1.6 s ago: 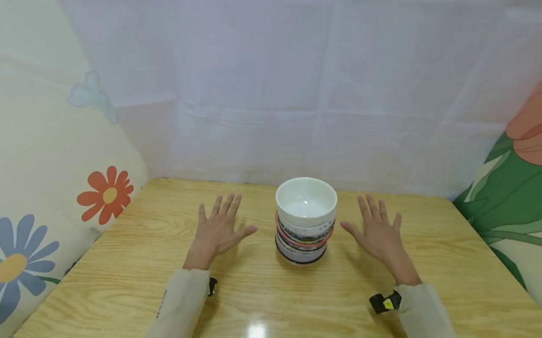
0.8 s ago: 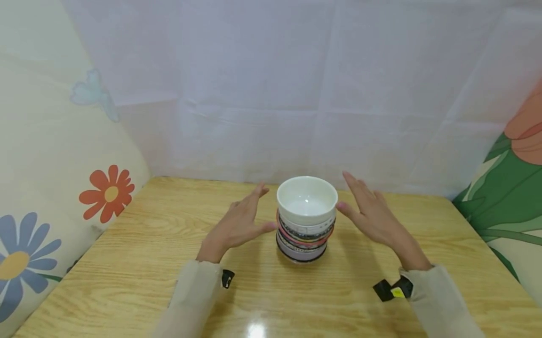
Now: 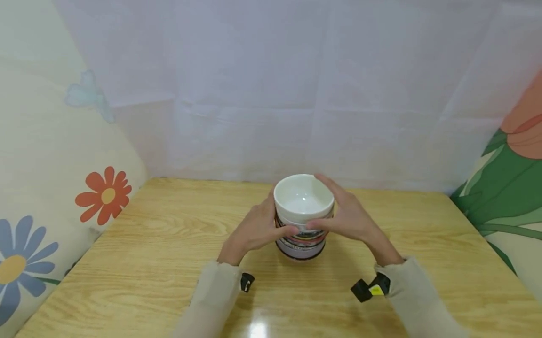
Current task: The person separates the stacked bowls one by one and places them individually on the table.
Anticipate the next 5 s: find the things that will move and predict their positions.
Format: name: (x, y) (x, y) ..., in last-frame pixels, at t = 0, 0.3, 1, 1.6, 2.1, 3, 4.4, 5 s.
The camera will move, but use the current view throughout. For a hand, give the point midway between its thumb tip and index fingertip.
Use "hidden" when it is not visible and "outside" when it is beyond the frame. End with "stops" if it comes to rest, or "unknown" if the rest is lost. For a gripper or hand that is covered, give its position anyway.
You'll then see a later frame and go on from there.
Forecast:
cream ceramic bowl: (303, 198) (304, 198) (304, 198) (311, 185) (335, 177) (368, 189) (363, 233) (357, 242)
right hand: (301, 199) (300, 199) (302, 199) (312, 186) (336, 180) (367, 191) (361, 235) (355, 242)

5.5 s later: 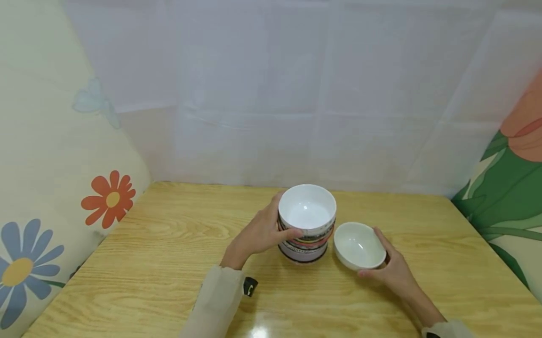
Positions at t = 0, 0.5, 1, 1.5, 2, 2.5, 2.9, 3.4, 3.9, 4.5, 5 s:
white bowl with faint pattern: (307, 209) (307, 209) (307, 209) (307, 209) (307, 209) (307, 209) (304, 209) (306, 210) (306, 210) (310, 201) (319, 200)
right hand: (357, 248) (359, 249) (356, 238) (346, 222) (322, 209) (309, 209) (305, 209) (305, 209) (305, 210) (309, 202) (318, 199)

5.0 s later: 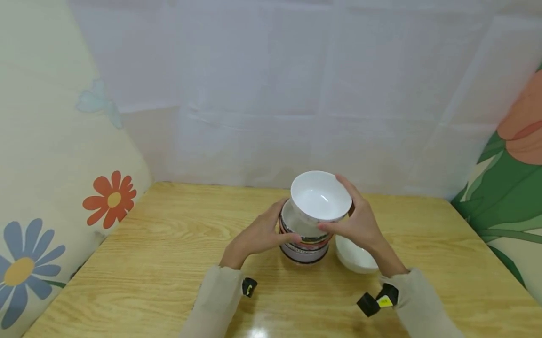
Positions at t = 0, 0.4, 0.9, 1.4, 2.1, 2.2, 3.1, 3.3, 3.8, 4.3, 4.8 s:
white bowl with faint pattern: (321, 198) (329, 195) (346, 195) (362, 200) (384, 209) (387, 211) (408, 228) (411, 232) (414, 241) (417, 245) (415, 247)
right hand: (319, 199) (328, 197) (345, 198) (360, 202) (381, 211) (384, 213) (406, 228) (410, 232) (414, 240) (416, 244) (416, 246)

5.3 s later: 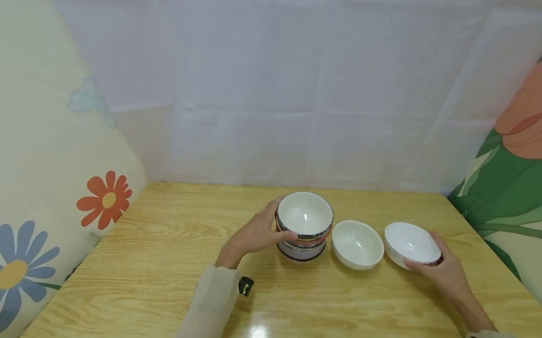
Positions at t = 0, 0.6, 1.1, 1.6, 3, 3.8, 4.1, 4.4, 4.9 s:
right hand: (411, 245) (412, 248) (414, 240) (401, 224) (346, 210) (313, 213) (307, 214) (304, 215) (302, 217)

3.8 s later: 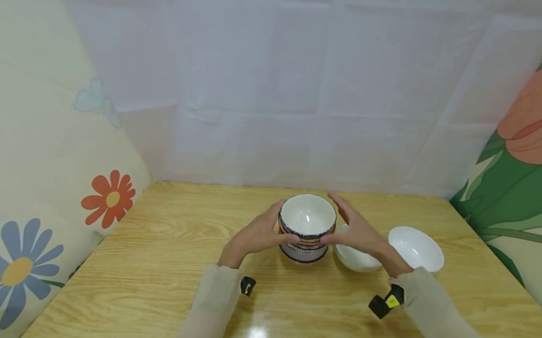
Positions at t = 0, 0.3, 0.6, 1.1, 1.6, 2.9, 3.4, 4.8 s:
white bowl with dark blue rim: (307, 217) (307, 217) (307, 217) (307, 217) (308, 217) (334, 199) (354, 200) (426, 227)
right hand: (315, 214) (309, 215) (306, 216) (304, 218) (304, 217) (332, 200) (352, 201) (424, 227)

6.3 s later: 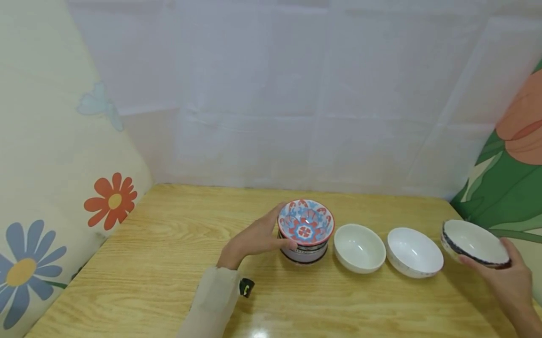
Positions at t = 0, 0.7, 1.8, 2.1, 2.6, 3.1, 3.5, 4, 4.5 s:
white bowl with dark blue rim: (473, 245) (470, 254) stops
right hand: (476, 246) (471, 251) (463, 258) (473, 255) (466, 238) (438, 226) (415, 222) (389, 221) (367, 220)

